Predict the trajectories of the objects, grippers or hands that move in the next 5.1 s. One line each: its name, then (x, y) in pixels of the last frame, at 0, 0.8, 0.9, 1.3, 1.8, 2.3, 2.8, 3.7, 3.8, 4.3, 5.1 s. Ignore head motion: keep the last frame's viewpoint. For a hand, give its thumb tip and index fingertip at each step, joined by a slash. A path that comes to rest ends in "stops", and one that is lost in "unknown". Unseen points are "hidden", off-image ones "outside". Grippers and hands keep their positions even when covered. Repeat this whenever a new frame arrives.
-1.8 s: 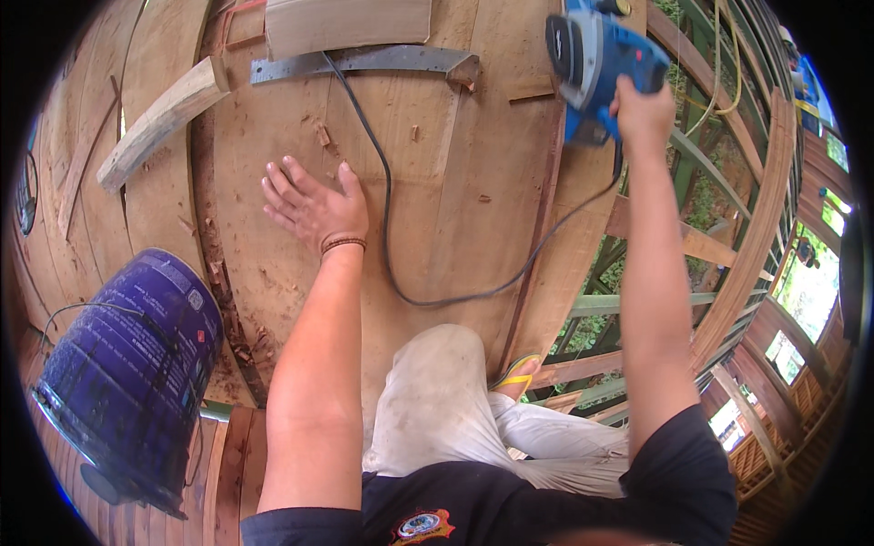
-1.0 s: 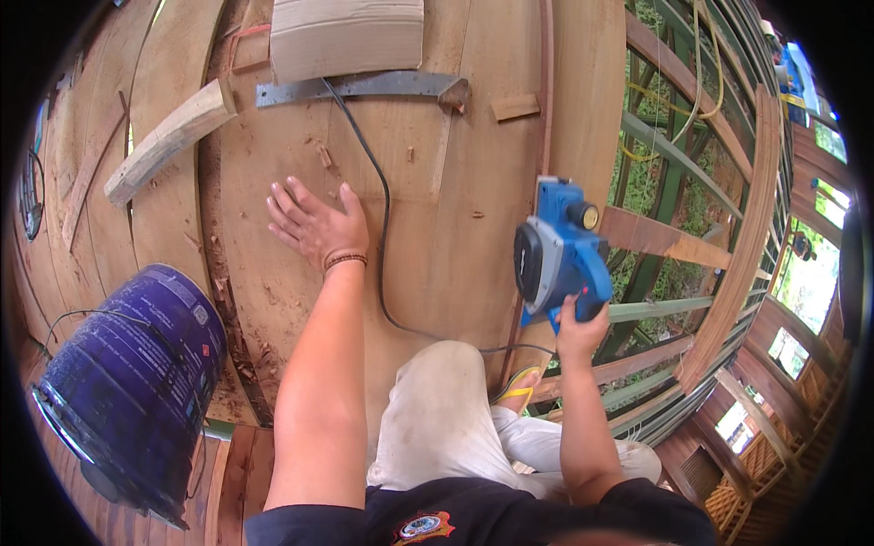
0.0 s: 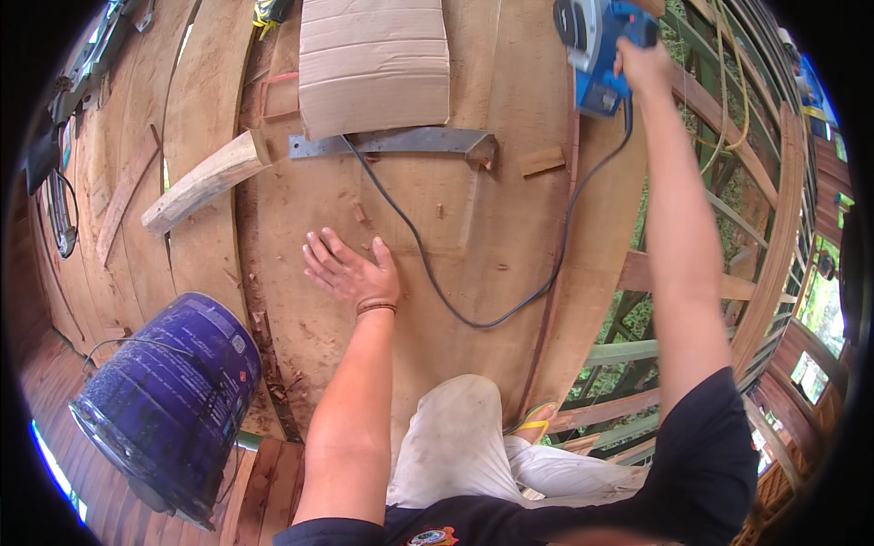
blue electric hand planer: (601, 41) (597, 20) (592, 8) (596, 191) (603, 55) (603, 129) (599, 207) (580, 308) (579, 305) (603, 67) (595, 242)
right hand: (616, 38)/(621, 45) (610, 14)/(618, 21) outside/(610, 4) (609, 223)/(620, 219) (619, 56)/(627, 62) (621, 148)/(628, 146) (611, 241)/(626, 232) (583, 348)/(597, 342) (583, 347)/(597, 340) (614, 54)/(618, 63) (604, 280)/(621, 269)

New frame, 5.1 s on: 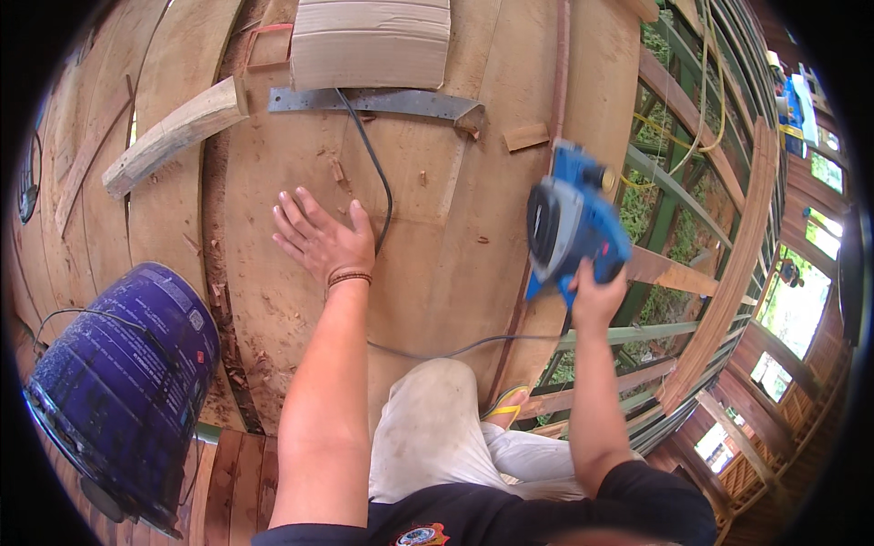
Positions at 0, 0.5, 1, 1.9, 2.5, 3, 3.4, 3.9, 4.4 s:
blue electric hand planer: (575, 222) (591, 4) (571, 209) (584, 79) (582, 19) (579, 161) (579, 169) (582, 104) (553, 282)
right hand: (583, 260)/(599, 250) outside (579, 248)/(597, 237) (599, 91)/(608, 89) (597, 18)/(604, 22) (591, 195)/(606, 183) (593, 201)/(607, 193) (601, 123)/(610, 118) (559, 327)/(573, 320)

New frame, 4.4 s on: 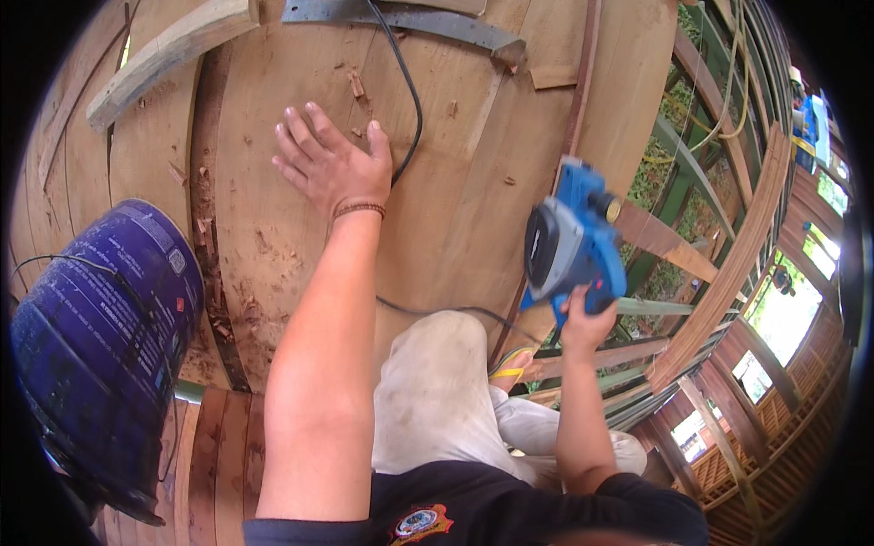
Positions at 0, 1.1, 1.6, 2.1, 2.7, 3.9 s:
blue electric hand planer: (574, 239) (568, 243) (581, 202) (580, 218) (564, 250) (552, 279)
right hand: (576, 287)/(591, 281) (572, 291)/(584, 287) (588, 243)/(600, 236) (584, 261)/(599, 254) (569, 292)/(581, 288) (553, 325)/(564, 321)

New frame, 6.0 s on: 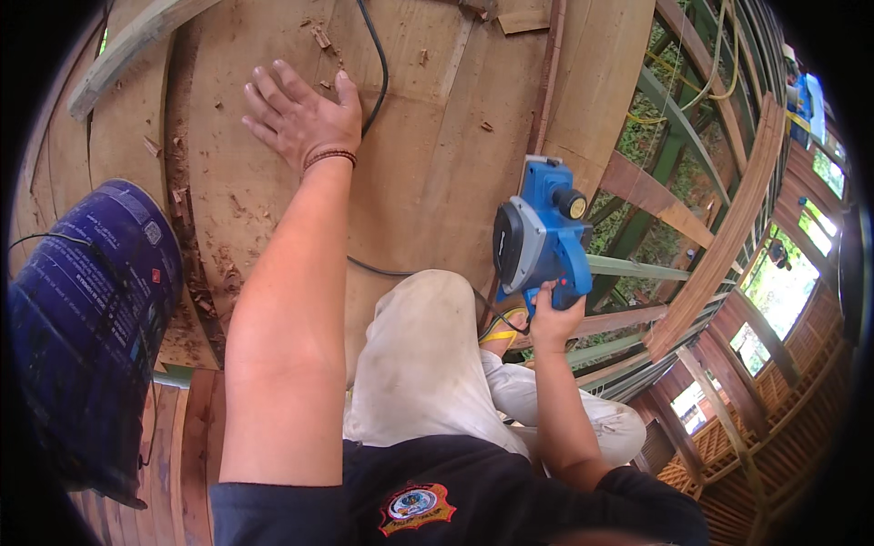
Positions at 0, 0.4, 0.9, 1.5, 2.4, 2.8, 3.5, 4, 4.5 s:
blue electric hand planer: (544, 232) (594, 44) (547, 206) (591, 33) outside (545, 218) (587, 40) outside outside
left hand: (342, 74)/(275, 59) (342, 73)/(275, 58) (340, 72)/(274, 57) (339, 85)/(276, 63) stops
right hand: (546, 272)/(560, 267) (609, 65)/(620, 65) (554, 246)/(568, 241) (609, 54)/(619, 54) outside (550, 258)/(564, 254) (602, 66)/(616, 69) outside outside/(637, 2)

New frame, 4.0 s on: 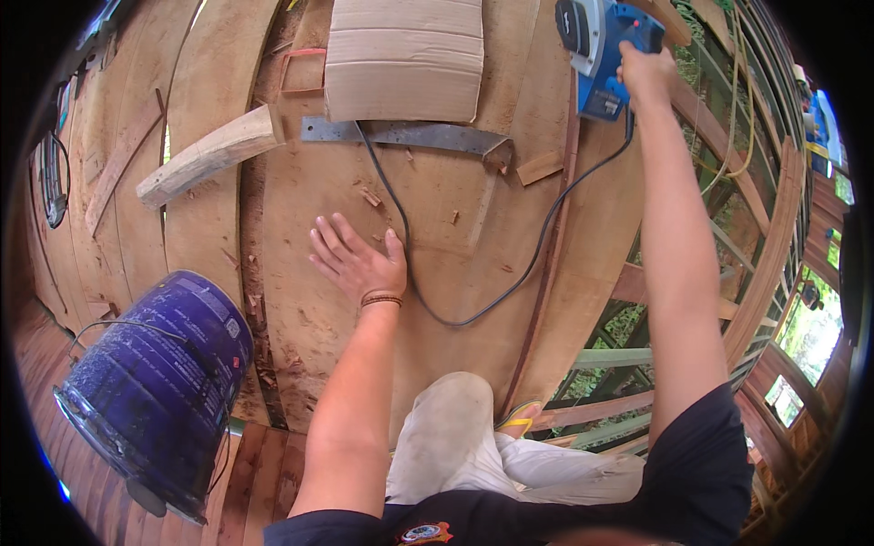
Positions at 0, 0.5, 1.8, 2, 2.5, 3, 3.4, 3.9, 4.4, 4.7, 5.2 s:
blue electric hand planer: (604, 46) (624, 103) (596, 85) (595, 32) (716, 137) (744, 402) (702, 461) (697, 465) (689, 461) stops
long thin reddish wood strip: (564, 207) (564, 207) (564, 207) (564, 207) (564, 207) (564, 207) (537, 209) (539, 228) (534, 228) (527, 229) (550, 215)
left hand: (386, 232)/(334, 213) (387, 228)/(334, 210) (386, 230)/(332, 211) (385, 232)/(334, 213) (384, 230)/(331, 211) (386, 218)/(332, 198) (537, 301)/(527, 289) (529, 321)/(537, 302) (538, 298)/(515, 281) (530, 293)/(512, 274) (591, 234)/(563, 220)
right hand: (618, 42)/(632, 49) (638, 130)/(646, 127) (613, 96)/(624, 99) (608, 26)/(620, 31) (741, 186)/(739, 160) (742, 450)/(753, 418) (694, 501)/(712, 472) (686, 510)/(708, 476) (683, 505)/(700, 474) stops

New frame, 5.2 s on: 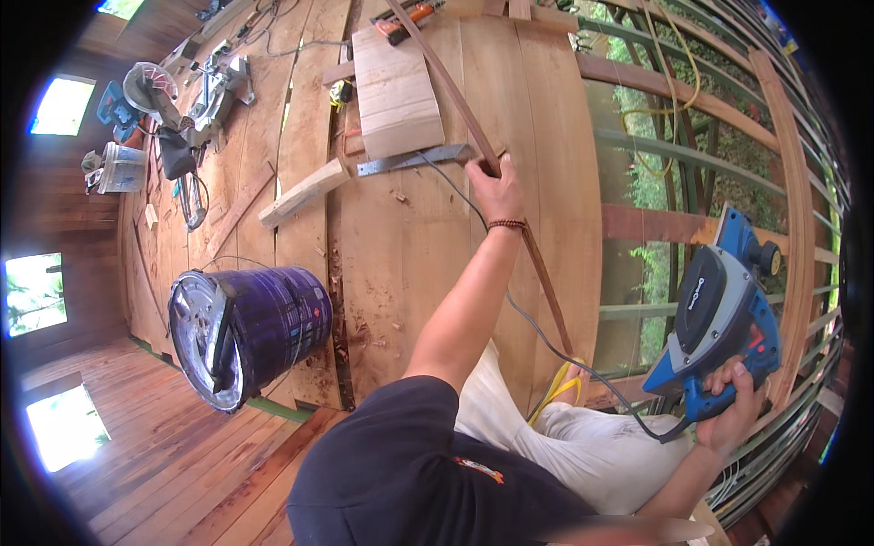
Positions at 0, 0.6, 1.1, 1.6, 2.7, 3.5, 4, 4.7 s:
blue electric hand planer: (720, 314) (737, 328) (725, 350) (718, 357) (714, 366) (657, 272) (561, 260) (564, 252)
long thin reddish wood strip: (497, 171) (557, 132) (537, 211) (536, 241) (549, 230) (539, 201) stops
left hand: (504, 159)/(489, 161) (550, 136)/(562, 133) (529, 206)/(542, 215) (534, 239)/(552, 233) (549, 233)/(555, 235) (491, 249)/(486, 220) (410, 214)/(376, 211) (411, 215)/(376, 211)
right hand: (740, 365)/(752, 330) (730, 384)/(750, 354) (718, 398)/(727, 383) (723, 409)/(739, 383) (720, 410)/(739, 380) (678, 297)/(684, 285) (571, 275)/(577, 275) (574, 270)/(580, 271)

